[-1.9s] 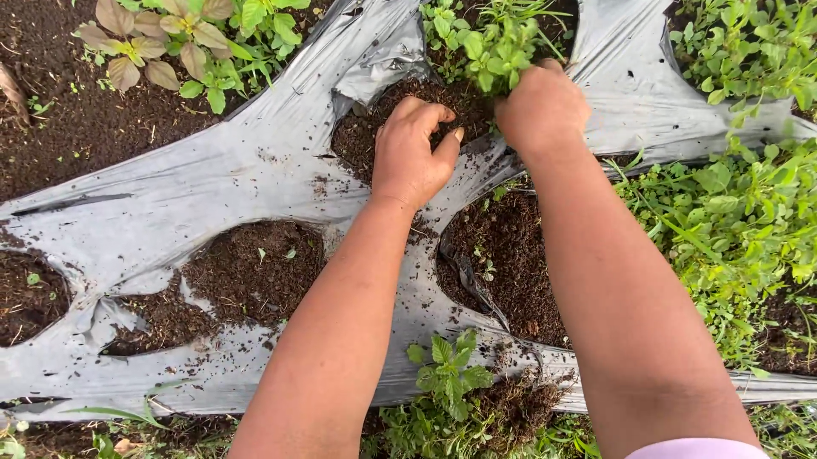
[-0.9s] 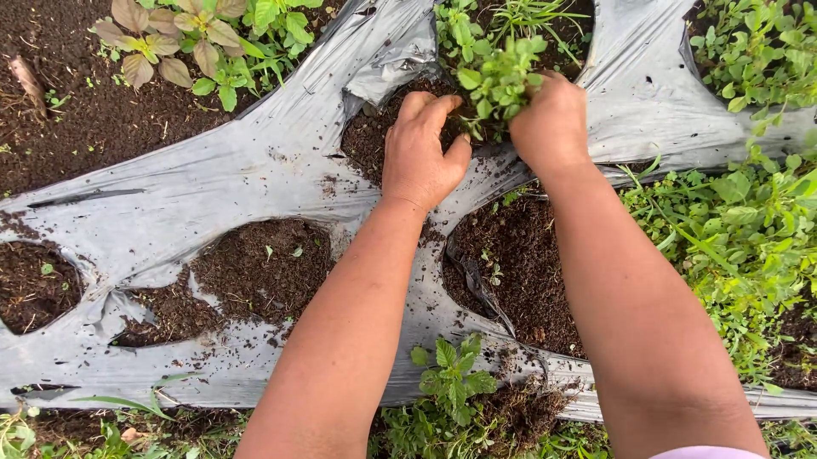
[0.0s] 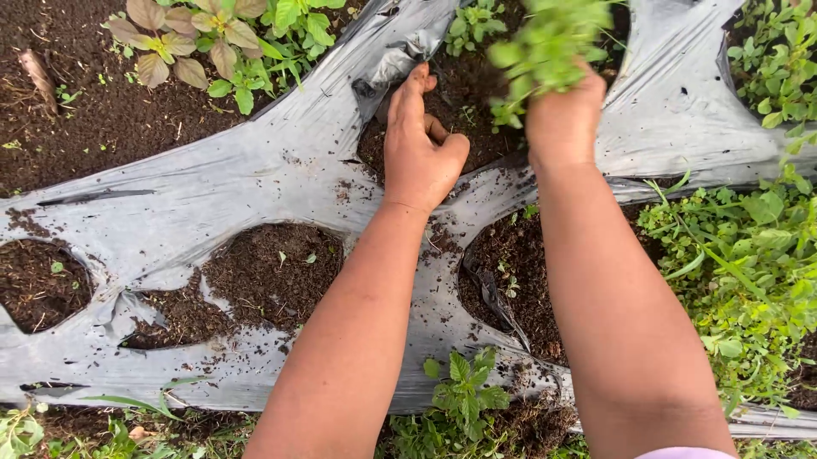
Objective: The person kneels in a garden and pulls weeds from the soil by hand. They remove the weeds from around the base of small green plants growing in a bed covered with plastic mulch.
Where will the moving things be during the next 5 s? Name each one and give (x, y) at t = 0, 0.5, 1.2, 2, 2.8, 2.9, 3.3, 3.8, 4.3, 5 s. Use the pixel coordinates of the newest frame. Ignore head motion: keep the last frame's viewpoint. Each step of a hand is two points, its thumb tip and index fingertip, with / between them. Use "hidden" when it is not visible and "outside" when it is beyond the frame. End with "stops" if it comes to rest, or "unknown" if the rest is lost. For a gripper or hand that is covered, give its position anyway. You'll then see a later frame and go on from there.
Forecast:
bunch of leafy weeds: (549, 45) (447, 31) (468, 109) (602, 46) (566, 199) (541, 195) (575, 311) (529, 285) (565, 302) (533, 419)
left hand: (451, 139)/(428, 67) (455, 141)/(437, 83) (458, 140)/(427, 70) (456, 141)/(435, 71) (454, 138)/(445, 87) (451, 135)/(437, 69) (445, 141)/(435, 144) (538, 233)/(532, 205) (521, 212)/(513, 224) (477, 397)/(472, 387)
right hand: (529, 77)/(542, 44) (483, 62)/(473, 34) (513, 134)/(485, 109) (620, 31)/(615, 15) (568, 221)/(583, 207) (577, 223)/(573, 206) (570, 322)/(567, 315) (559, 302)/(556, 285) (603, 303)/(582, 296) (565, 392)/(533, 391)

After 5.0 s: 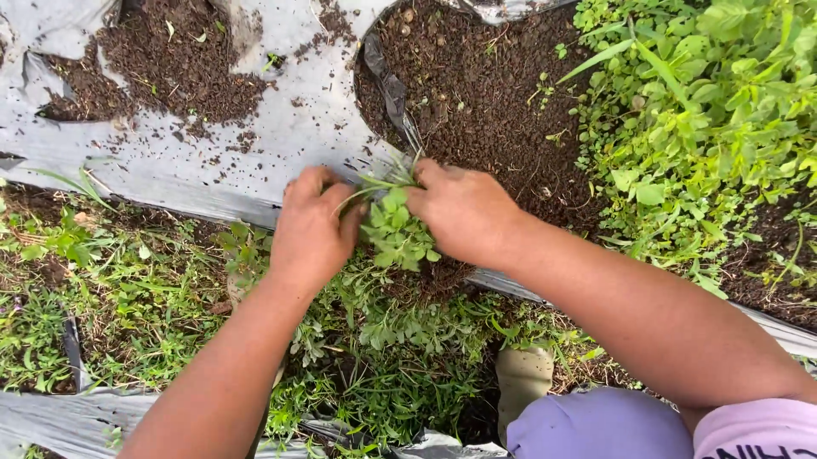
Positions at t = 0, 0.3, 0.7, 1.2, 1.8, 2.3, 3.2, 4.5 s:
bunch of leafy weeds: (400, 227) (396, 279) (418, 291) (453, 176) (468, 182) (439, 208) (80, 245) (205, 275)
left hand: (360, 210)/(357, 199) (381, 285)/(375, 268) (404, 292)/(390, 258) (455, 232)/(355, 188) (467, 197)/(473, 159) (472, 261)/(473, 217) (113, 276)/(108, 238) (549, 259)/(556, 235)
right hand: (437, 204)/(410, 204) (430, 248)/(405, 246) (446, 263)/(425, 256) (505, 204)/(503, 190) (595, 218)/(574, 199) (564, 208)/(553, 184) (571, 188)/(569, 166) (637, 262)/(666, 237)

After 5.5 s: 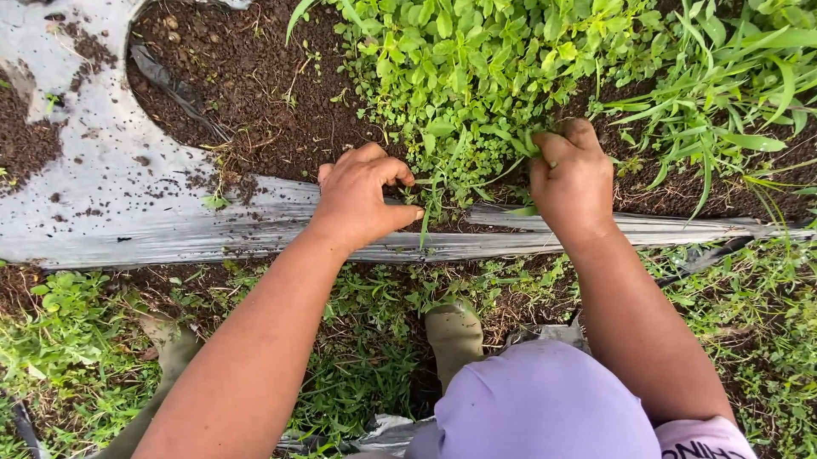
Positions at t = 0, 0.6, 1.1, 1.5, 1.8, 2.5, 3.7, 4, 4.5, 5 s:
handful of small weeds and grass blades: (531, 145) (515, 155) (504, 127) (530, 125) (556, 111) (539, 159) (529, 155) (459, 176) (492, 186) (430, 189)
small weed sprig: hidden hidden hidden hidden (426, 201) (436, 208) (419, 208) (416, 203) (395, 202) (388, 195)
left hand: (410, 214)/(407, 188) (411, 214)/(406, 189) (420, 219)/(411, 191) (421, 219)/(411, 190) (419, 220)/(412, 191) (443, 226)/(414, 197) (434, 224)/(410, 205) (420, 208)/(416, 197) (401, 197)/(403, 190) (397, 189)/(398, 183)
right hand: (540, 155)/(535, 143) (518, 154)/(506, 144) (498, 141)/(501, 110) (539, 123)/(523, 105) (563, 122)/(555, 107) (527, 165)/(526, 156) (518, 151)/(519, 146) (462, 208)/(457, 181) (486, 182)/(485, 177) (445, 192)/(448, 191)

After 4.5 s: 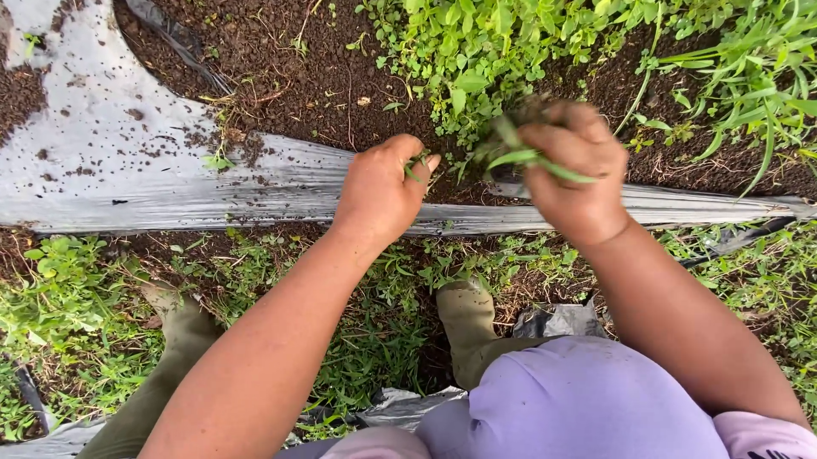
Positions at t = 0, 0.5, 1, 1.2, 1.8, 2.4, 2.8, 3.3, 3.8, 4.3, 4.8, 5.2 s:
handful of small weeds and grass blades: (526, 150) (455, 154) (556, 113) (515, 108) (556, 114) (574, 69) (500, 83) (505, 79) (562, 67) (528, 66) (543, 97) (454, 81)
small weed sprig: (416, 167) (409, 159) (406, 148) (408, 139) (398, 131) (395, 126) (401, 126) (395, 118) (380, 80) (375, 76) stops
left hand: (423, 161)/(426, 154) (420, 151)/(421, 146) (421, 143)/(418, 139) (434, 134)/(416, 130) (421, 127)/(407, 123) (410, 130)/(408, 119) (409, 132)/(407, 114) (389, 133)/(399, 110) (386, 88)/(389, 71) (383, 81)/(385, 65) (389, 91)/(392, 77) (386, 86)/(389, 72)
right hand: (520, 146)/(519, 140) (471, 158)/(475, 156) (537, 126)/(544, 117) (494, 152)/(512, 97) (523, 106)/(536, 100) (531, 82)/(535, 75) (488, 110)/(504, 79) (501, 104)/(515, 95) (545, 85)/(549, 77) (513, 99)/(536, 78) (526, 126)/(532, 103) (451, 93)/(452, 85)

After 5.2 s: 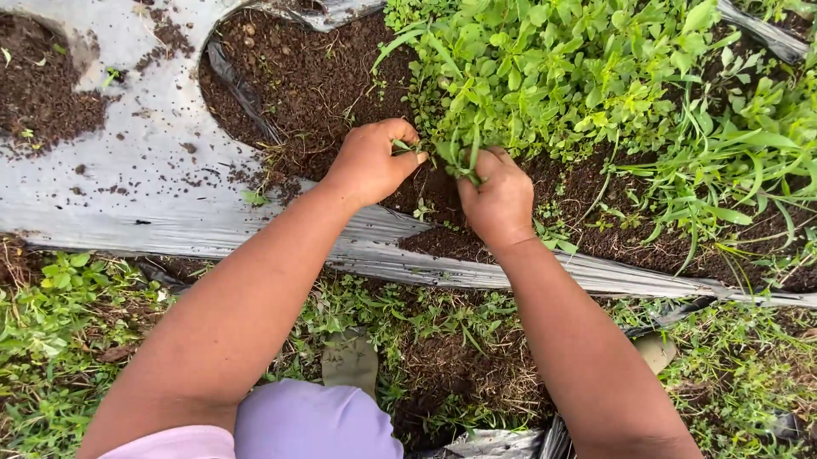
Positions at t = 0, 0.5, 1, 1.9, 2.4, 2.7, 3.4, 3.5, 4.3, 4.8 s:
handful of small weeds and grass blades: (465, 159) (500, 185) (436, 133) (403, 129) (443, 95) (402, 104) (424, 118) (412, 114) (426, 127) (382, 102)
small weed sprig: (406, 147) (404, 146) (384, 139) (391, 143) (396, 142) (396, 144) (394, 143) (393, 142) (366, 75) (333, 86)
left hand: (414, 156)/(417, 146) (408, 157)/(413, 148) (401, 150)/(402, 144) (402, 158)/(399, 146) (398, 155)/(404, 139) (397, 159)/(402, 141) (394, 158)/(403, 140) (394, 158)/(402, 141) (364, 81)/(369, 66) (339, 90)/(337, 82)
right hand: (461, 168)/(462, 162) (493, 192)/(492, 186) (434, 153)/(446, 137) (427, 147)/(426, 129) (429, 121)/(437, 103) (421, 125)/(424, 110) (425, 138)/(424, 88) (433, 130)/(437, 111) (431, 142)/(428, 113) (412, 113)/(401, 92)

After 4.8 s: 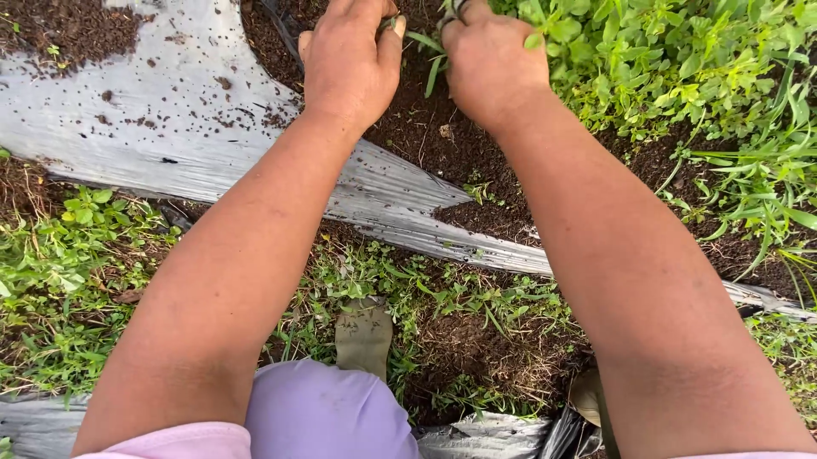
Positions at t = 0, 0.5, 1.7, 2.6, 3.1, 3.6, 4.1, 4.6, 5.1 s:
handful of small weeds and grass blades: (437, 51) (449, 54) (503, 173) (524, 188) (491, 157) (497, 199) (507, 169) (677, 258) hidden
small weed sprig: (389, 23) (397, 35) (463, 112) (467, 112) (462, 106) (467, 111) hidden hidden hidden
left hand: (396, 28)/(394, 19) (401, 44)/(398, 33) (466, 118)/(464, 100) (474, 122)/(471, 101) (464, 113)/(466, 95) (468, 120)/(471, 100) (469, 133)/(483, 106) (510, 129)/(515, 110) (548, 163)/(565, 145)
right hand: (470, 66)/(460, 42) (451, 79)/(463, 32) (470, 205)/(507, 134) (549, 207)/(528, 173) (514, 170)/(495, 149) (525, 204)/(500, 186) (527, 198)/(517, 167) (677, 285)/(668, 251) (727, 211)/(736, 181)

